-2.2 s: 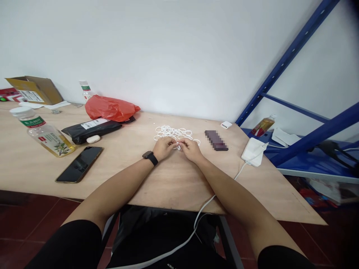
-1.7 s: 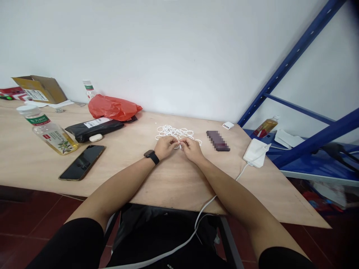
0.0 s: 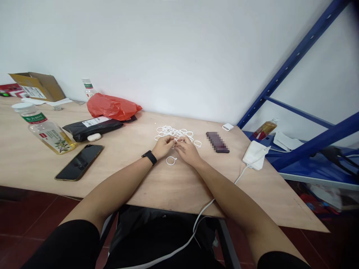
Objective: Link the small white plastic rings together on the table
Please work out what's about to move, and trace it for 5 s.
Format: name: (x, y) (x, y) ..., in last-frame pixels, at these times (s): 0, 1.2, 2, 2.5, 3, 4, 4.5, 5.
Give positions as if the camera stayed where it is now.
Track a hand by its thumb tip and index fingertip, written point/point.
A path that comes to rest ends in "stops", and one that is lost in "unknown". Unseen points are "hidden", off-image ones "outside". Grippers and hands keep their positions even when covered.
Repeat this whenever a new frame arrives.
white plastic ring: (175, 140) (177, 144) (178, 145) (178, 156) (167, 162) stops
white plastic ring: (197, 143) (197, 143) (197, 143) (197, 143) (189, 146) (180, 148) (179, 149) (178, 155)
left hand: (176, 140)/(177, 141) (179, 143)/(181, 143) (176, 144)/(177, 144) (180, 158)/(182, 157) (181, 154)/(181, 154) (179, 146)/(179, 147) (179, 146)/(179, 146) (177, 150)/(180, 149)
right hand: (177, 147)/(174, 147) (181, 142)/(179, 143) (182, 141)/(181, 142) (201, 143)/(196, 141) (191, 148)/(187, 143) (182, 146)/(180, 146) (181, 146)/(180, 147) (190, 142)/(188, 138)

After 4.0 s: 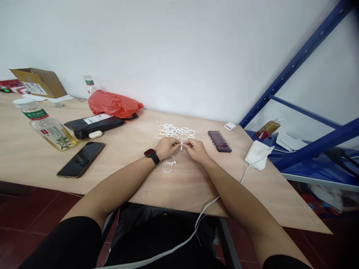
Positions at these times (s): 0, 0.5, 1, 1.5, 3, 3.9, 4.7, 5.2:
white plastic ring: (182, 146) (181, 147) (179, 154) (179, 163) stops
white plastic ring: hidden hidden (189, 139) (189, 143) (182, 140) (181, 146) stops
left hand: (181, 145)/(180, 146) (181, 145)/(180, 145) (179, 149)/(182, 148) (184, 154)/(183, 154) (180, 142)/(182, 140) (181, 144)/(182, 144) stops
right hand: (183, 145)/(182, 145) (182, 145)/(182, 146) (192, 141)/(189, 137) (192, 145)/(186, 141) (186, 141)/(183, 139) (182, 143)/(181, 143) stops

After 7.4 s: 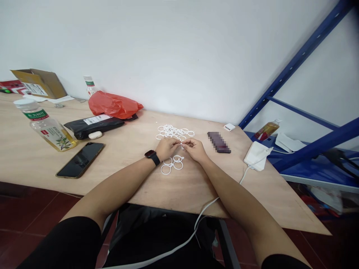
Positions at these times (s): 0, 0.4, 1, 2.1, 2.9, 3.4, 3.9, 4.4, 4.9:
white plastic ring: (182, 145) (182, 146) (181, 147) (179, 153) stops
white plastic ring: hidden (159, 137) (159, 137) (159, 137) (159, 137) (159, 137) (161, 135) (163, 134) (180, 141)
left hand: (180, 144)/(182, 145) (180, 144)/(181, 145) (179, 144)/(180, 145) (180, 144)/(180, 144) (180, 144)/(180, 145) (178, 142)/(179, 143) (164, 138)/(163, 137) (167, 135)/(164, 137) (181, 143)/(181, 144)

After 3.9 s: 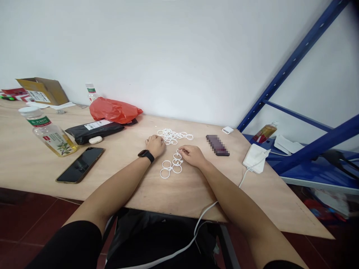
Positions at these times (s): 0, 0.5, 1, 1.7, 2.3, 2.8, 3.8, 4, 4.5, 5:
white plastic ring: (160, 139) (162, 138) (179, 145) (179, 146) (180, 148) (181, 152) stops
white plastic ring: hidden hidden hidden hidden hidden (167, 141) (181, 143) (180, 144) (179, 148) (181, 145)
left hand: (163, 142)/(163, 141) (167, 139)/(164, 141) (180, 146)/(180, 148) (179, 147)/(179, 147) (179, 145)/(178, 147) (169, 145)/(168, 143) (179, 148)/(178, 148) (179, 149)/(179, 149) (180, 146)/(179, 147) (173, 145)/(173, 142)
right hand: (181, 151)/(178, 151) (182, 149)/(178, 148) (181, 147)/(179, 145) (181, 147)/(179, 146) (180, 145)/(181, 146) (183, 147)/(180, 147) (183, 145)/(181, 141) (183, 145)/(181, 143) (181, 147)/(179, 147) (185, 143)/(183, 144)

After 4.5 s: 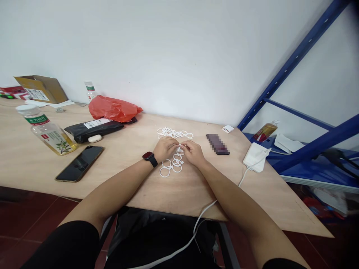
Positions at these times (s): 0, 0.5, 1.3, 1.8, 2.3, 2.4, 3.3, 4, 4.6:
white plastic ring: hidden (173, 141) (177, 140) (179, 140) (180, 145) (180, 145) (180, 146) (184, 149) (182, 151)
left hand: (180, 145)/(179, 146) (173, 143)/(173, 141) (173, 142)/(175, 140) (178, 144)/(178, 142) (180, 145)/(180, 144) (180, 145)/(180, 143) (180, 146)/(179, 147) (182, 153)/(183, 153) (185, 155)/(184, 154)
right hand: (181, 145)/(179, 146) (185, 142)/(183, 143) (184, 144)/(183, 139) (181, 145)/(180, 140) (182, 144)/(179, 143) (182, 144)/(179, 143) (182, 145)/(179, 147) (192, 141)/(190, 135) (190, 143)/(189, 143)

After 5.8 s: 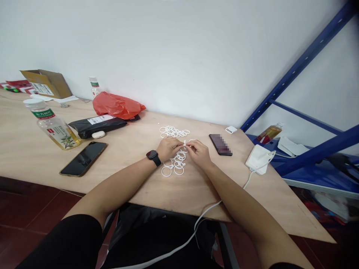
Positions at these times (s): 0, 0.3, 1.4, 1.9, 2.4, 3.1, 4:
white plastic ring: (192, 141) (192, 141) (192, 143) (188, 140) (184, 143) (184, 145) (187, 143)
left hand: (184, 146)/(184, 145) (184, 147)/(183, 147) (183, 148)/(184, 147) (182, 143)/(183, 142) (183, 144)/(182, 144) (183, 144)/(183, 143) (176, 139)/(176, 137)
right hand: (187, 146)/(185, 145) (186, 147)/(185, 147) (195, 144)/(193, 139) (190, 144)/(188, 144) (186, 145)/(186, 145) (187, 145)/(184, 145) (191, 143)/(189, 143)

